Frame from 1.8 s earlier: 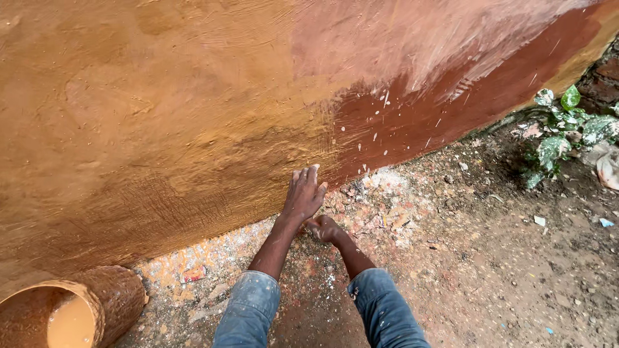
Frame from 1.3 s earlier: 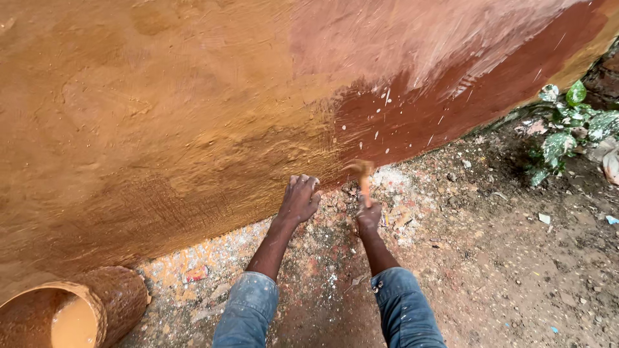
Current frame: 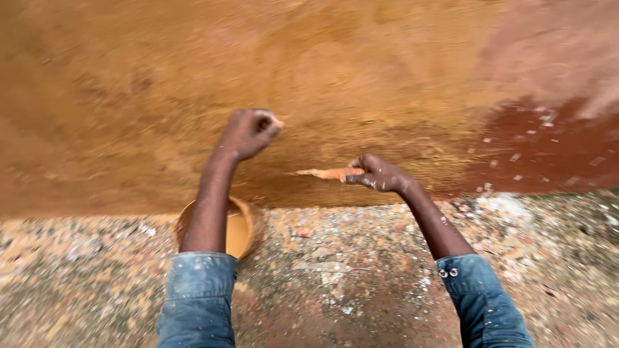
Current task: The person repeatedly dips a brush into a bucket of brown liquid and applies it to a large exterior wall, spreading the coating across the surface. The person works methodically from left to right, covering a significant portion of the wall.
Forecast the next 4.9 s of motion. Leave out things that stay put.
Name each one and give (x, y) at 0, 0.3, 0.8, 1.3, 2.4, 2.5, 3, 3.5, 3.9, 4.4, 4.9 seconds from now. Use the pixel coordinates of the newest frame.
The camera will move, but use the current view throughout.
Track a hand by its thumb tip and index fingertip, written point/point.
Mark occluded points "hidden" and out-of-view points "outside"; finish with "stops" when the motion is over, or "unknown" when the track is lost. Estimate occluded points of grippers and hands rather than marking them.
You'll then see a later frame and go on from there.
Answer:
paint-covered brush with orange handle: (334, 174) (235, 200) (224, 211) (215, 221) (403, 194) (359, 176) (269, 193) (430, 211) (285, 209) (349, 189) (341, 205)
left hand: (280, 128)/(274, 132) (194, 173)/(187, 177) (196, 200)/(187, 207) (190, 158)/(185, 164) (283, 127)/(282, 129) (278, 129)/(277, 132) (265, 130)/(266, 131) (309, 142)/(307, 146) (307, 144)/(302, 150) (311, 152)/(309, 159) (303, 170)/(299, 172)
right hand: (345, 179)/(348, 173) (262, 199)/(257, 182) (236, 237)/(243, 240) (233, 219)/(242, 215) (388, 199)/(387, 203) (347, 196)/(347, 197) (275, 203)/(274, 203) (415, 214)/(410, 216) (291, 210)/(289, 209) (357, 203)/(352, 209) (344, 213)/(335, 220)

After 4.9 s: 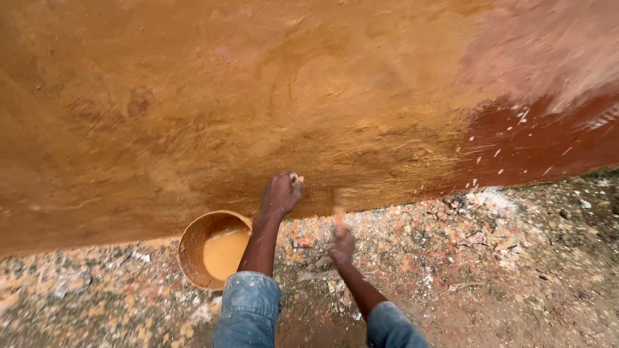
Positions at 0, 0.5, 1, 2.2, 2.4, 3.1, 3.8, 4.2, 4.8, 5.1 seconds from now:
paint-covered brush with orange handle: (339, 213) (333, 205) (364, 217) (306, 231) (293, 242) (344, 225) (315, 223) (337, 222) (314, 231) (314, 230)
left hand: (301, 182)/(297, 184) (301, 181)/(293, 186) (303, 186)/(298, 192) (307, 199)/(301, 196) (304, 196)/(299, 194) (293, 194)/(290, 194) (274, 203)/(271, 202) (295, 199)/(289, 198) (292, 206)/(287, 201) (296, 201)/(291, 199)
right hand: (343, 221)/(334, 228) (340, 216)/(335, 218) (360, 224)/(358, 228) (314, 231)/(310, 233) (294, 246)/(294, 244) (336, 235)/(342, 240) (317, 226)/(321, 235) (335, 232)/(340, 239) (318, 244)/(319, 243) (319, 245)/(322, 242)

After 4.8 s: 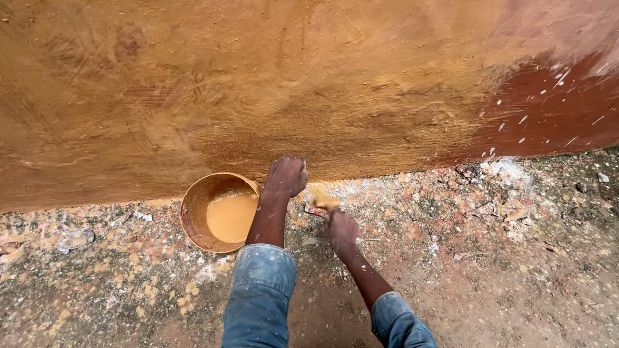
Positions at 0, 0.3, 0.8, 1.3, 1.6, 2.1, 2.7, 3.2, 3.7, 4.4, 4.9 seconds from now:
paint-covered brush with orange handle: (325, 201) (325, 200) (374, 166) (294, 175) (296, 173) (350, 166) (285, 187) (222, 208) outside (360, 18) (272, 151)
left hand: (305, 174)/(300, 169) (309, 170)/(304, 167) (284, 128)/(285, 129) (262, 121)/(262, 121) (268, 124)/(266, 128) (241, 123)/(242, 124) (202, 148)/(201, 158) (186, 83)/(188, 83) (256, 43)/(261, 47) (241, 36)/(248, 41) (242, 40)/(249, 41)
right hand: (329, 214)/(329, 213) (330, 215)/(333, 213) (376, 180)/(369, 185) (305, 193)/(305, 192) (314, 184)/(311, 182) (357, 190)/(356, 190) (236, 248)/(238, 242) (230, 190)/(238, 187) (521, 10)/(509, 14) (356, 71)/(359, 76) (276, 148)/(280, 159)

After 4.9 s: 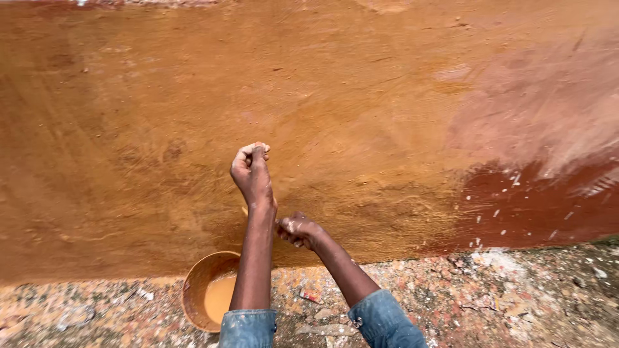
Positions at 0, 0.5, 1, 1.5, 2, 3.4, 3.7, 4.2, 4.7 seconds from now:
paint-covered brush with orange handle: (276, 223) (413, 127) (301, 181) (369, 163) (408, 188) (403, 200) (300, 234) (410, 208) (374, 212)
left hand: (259, 146)/(264, 147) (273, 147)/(278, 147) (281, 149)/(286, 150) (308, 148)/(312, 154) (323, 159)/(326, 162) (349, 171)/(354, 174) (344, 175)/(342, 170) (366, 188)/(354, 176) (344, 192)/(343, 185)
right hand: (280, 221)/(283, 231) (411, 148)/(399, 154) (309, 201)/(310, 207) (378, 177)/(372, 181) (399, 200)/(394, 205) (395, 215)/(392, 215) (315, 245)/(321, 255) (408, 225)/(406, 226) (367, 226)/(367, 230)

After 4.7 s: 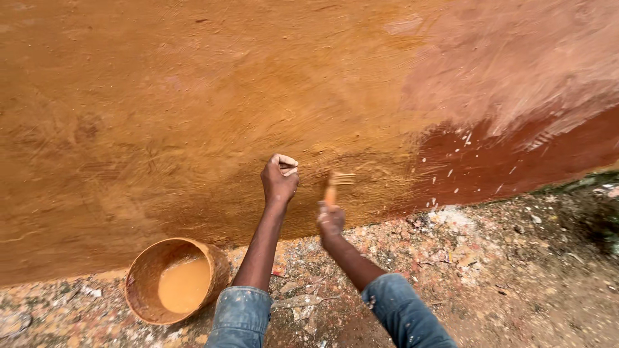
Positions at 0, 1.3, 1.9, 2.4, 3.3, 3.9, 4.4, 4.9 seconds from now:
paint-covered brush with orange handle: (331, 189) (349, 188) (257, 215) (392, 186) (224, 227) (164, 247) (107, 266) (141, 152)
left hand: (295, 171)/(293, 164) (263, 171)/(263, 171) (248, 167)/(246, 166) (275, 167)/(275, 164) (176, 185)/(172, 186) (152, 243)/(136, 239) (12, 196)/(3, 204) (4, 155)/(4, 163)
right hand: (324, 204)/(325, 208) (335, 204)/(338, 206) (267, 221)/(262, 225) (380, 197)/(380, 203) (245, 229)/(257, 237) (178, 299)/(178, 298) (131, 267)/(134, 266) (171, 166)/(166, 159)

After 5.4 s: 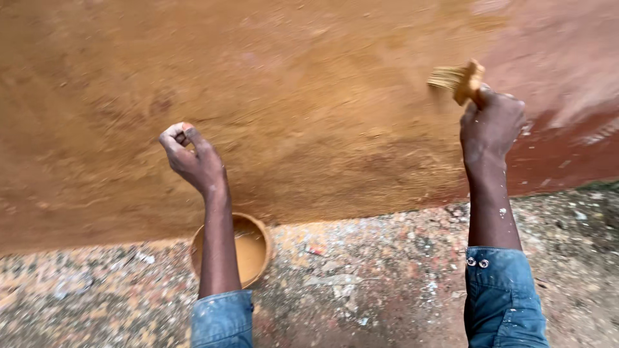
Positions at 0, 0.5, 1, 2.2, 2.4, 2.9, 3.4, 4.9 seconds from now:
paint-covered brush with orange handle: (466, 83) (438, 83) (225, 164) (406, 116) (404, 124) (266, 194) hidden outside
left hand: (185, 125)/(185, 131) (208, 108)/(213, 110) (143, 130)/(155, 131) (196, 131)/(211, 132) (217, 126)/(230, 126) (218, 168)/(215, 173) (208, 187)/(201, 185) outside
right hand: (476, 101)/(472, 89) (436, 108)/(435, 102) (236, 186)/(235, 182) (412, 125)/(418, 129) (406, 129)/(413, 143) (281, 195)/(275, 189) (238, 277)/(240, 276) outside

